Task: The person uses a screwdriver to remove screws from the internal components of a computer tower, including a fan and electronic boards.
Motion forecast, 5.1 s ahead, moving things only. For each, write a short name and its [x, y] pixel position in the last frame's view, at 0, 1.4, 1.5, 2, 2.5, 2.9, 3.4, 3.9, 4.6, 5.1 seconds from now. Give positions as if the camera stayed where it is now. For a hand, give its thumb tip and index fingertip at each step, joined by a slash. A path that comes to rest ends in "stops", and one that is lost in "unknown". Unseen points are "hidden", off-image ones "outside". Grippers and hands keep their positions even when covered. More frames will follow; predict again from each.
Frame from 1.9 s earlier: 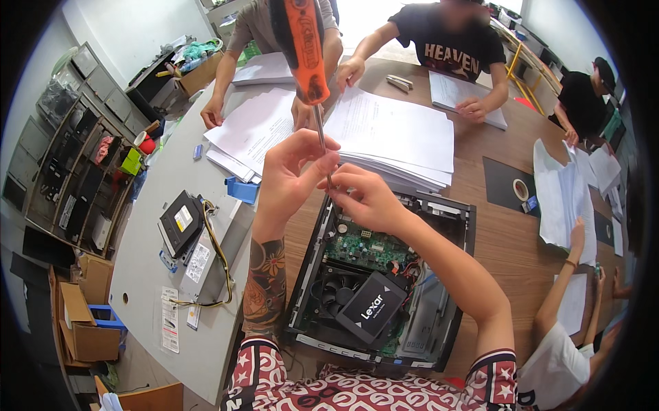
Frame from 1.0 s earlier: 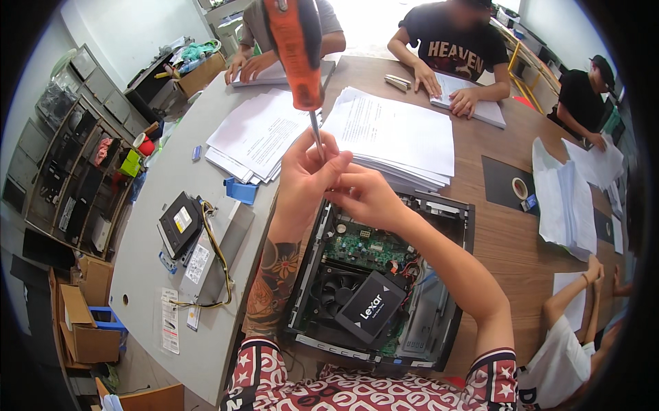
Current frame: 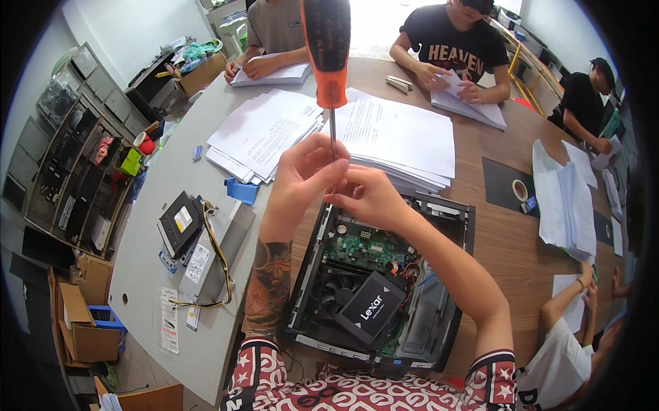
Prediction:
long screwdriver with orange and black handle: [332, 107] [321, 110] [325, 112] [304, 105] [305, 92] [318, 91] [317, 96] [307, 95] [308, 97] [314, 98]
left hand: [344, 162]/[339, 153] [333, 162]/[336, 155] [337, 164]/[338, 156] [315, 158]/[316, 132] [298, 142]/[308, 134] [316, 160]/[331, 153] [328, 163]/[333, 154] [335, 167]/[333, 157] [330, 165]/[335, 157] [342, 171]/[327, 169]
right hand: [328, 200]/[337, 193] [328, 199]/[332, 192] [329, 199]/[332, 192] [322, 201]/[326, 197] [323, 191]/[329, 188] [327, 192]/[327, 183] [329, 195]/[336, 189] stops

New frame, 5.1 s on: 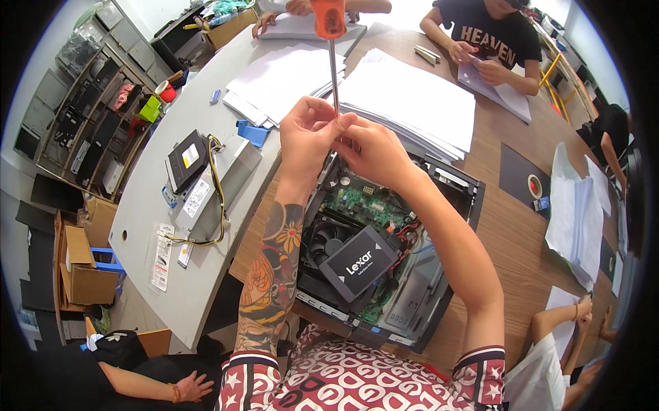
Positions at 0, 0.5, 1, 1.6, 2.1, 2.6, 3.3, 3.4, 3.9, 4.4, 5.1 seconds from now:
left hand: [351, 118]/[336, 115] [343, 114]/[340, 109] [346, 115]/[342, 107] [324, 101]/[309, 114] [313, 103]/[309, 114] [310, 106]/[302, 107] [333, 106]/[329, 94] [335, 107]/[335, 99] [334, 108]/[341, 104] stops

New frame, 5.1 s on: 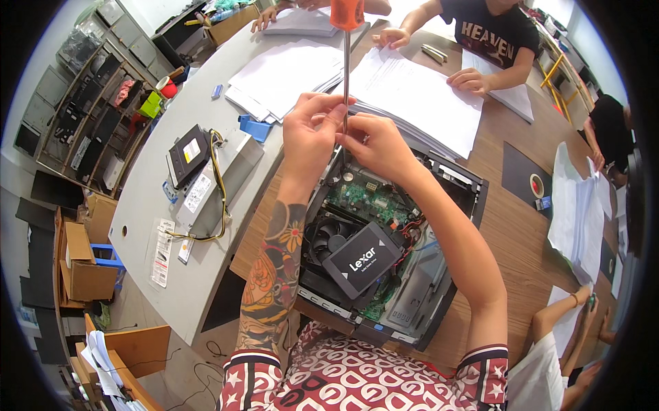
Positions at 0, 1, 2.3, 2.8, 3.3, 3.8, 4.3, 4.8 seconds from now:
long screwdriver with orange and black handle: [347, 39] [333, 45] [355, 33] [356, 35] [350, 38] [341, 39] [347, 37] [346, 34]

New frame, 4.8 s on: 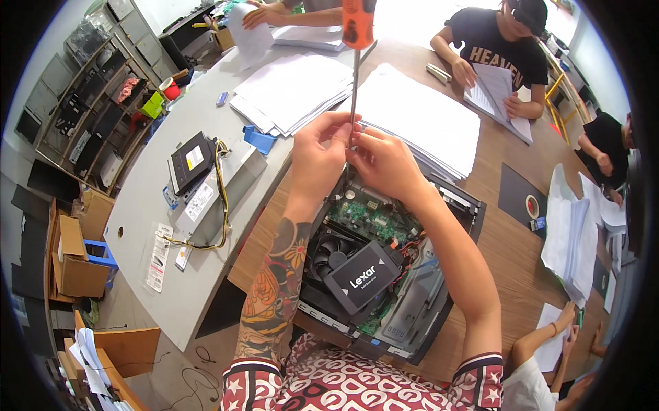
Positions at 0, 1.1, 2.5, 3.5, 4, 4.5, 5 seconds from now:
long screwdriver with orange and black handle: [357, 53] [342, 71] [346, 65] [450, 161] [527, 247] [499, 236] [503, 259]
left hand: [352, 125]/[356, 119] [349, 130]/[354, 123] [346, 122]/[351, 115] [332, 113]/[349, 103] [439, 291]/[460, 256] [427, 294]/[440, 276] [416, 306]/[428, 288]
right hand: [346, 153]/[356, 150] [343, 160]/[348, 148] [340, 159]/[352, 159] [446, 160]/[440, 162] [421, 297]/[423, 292] [406, 307]/[406, 297] [399, 316]/[398, 297]

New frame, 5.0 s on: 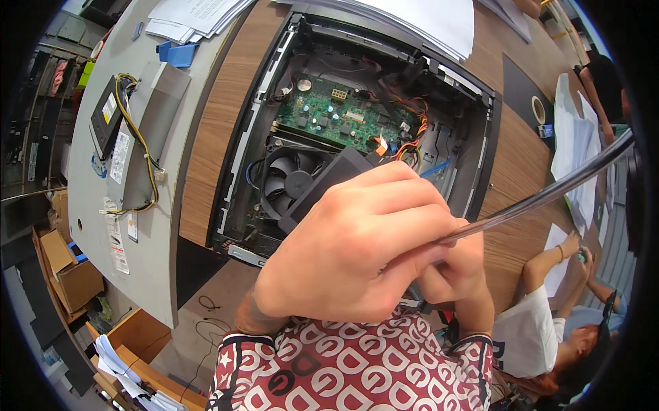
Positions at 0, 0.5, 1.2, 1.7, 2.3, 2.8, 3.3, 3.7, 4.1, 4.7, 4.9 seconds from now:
long screwdriver with orange and black handle: [556, 190] [544, 168] [547, 227] [550, 241] [570, 223] [596, 247] [599, 248] [595, 245] [599, 239] [594, 249] [579, 243]
left hand: [429, 254]/[450, 230] [405, 257]/[424, 241] [411, 263]/[427, 245] [415, 264]/[445, 233] [394, 250]/[414, 210] [392, 228]/[409, 195] [386, 208]/[403, 181] [385, 204]/[389, 188] [382, 208]/[406, 193] [388, 223]/[428, 174] [372, 200]/[401, 166]
right hand: [402, 258]/[398, 233] [393, 257]/[388, 242] [395, 264]/[393, 247] [397, 268]/[392, 243] [480, 240]/[475, 232] [554, 236]/[527, 223] [547, 229]/[520, 218] [539, 224]/[517, 219] [522, 219]/[504, 219] [549, 227]/[528, 229] [509, 232]/[495, 239]

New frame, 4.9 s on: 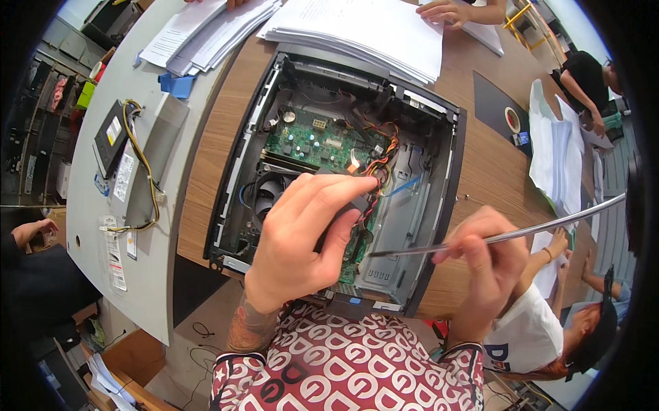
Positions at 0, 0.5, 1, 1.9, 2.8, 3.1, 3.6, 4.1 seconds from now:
long screwdriver with orange and black handle: [546, 226] [516, 242] [510, 248] [523, 240] [423, 174] [374, 237] [315, 201] [356, 177]
left hand: [347, 211]/[368, 179] [342, 205]/[359, 182] [348, 208]/[360, 187] [352, 212]/[363, 196] [419, 270]/[435, 232] [369, 327]/[409, 308] [363, 306]/[364, 290] [352, 267]/[355, 255]
right hand: [473, 228]/[462, 236] [403, 266]/[405, 268] [392, 267]/[394, 267] [381, 269]/[383, 266] [340, 288]/[347, 265] [345, 299]/[328, 288] [338, 292]/[326, 278] [350, 280]/[337, 272]

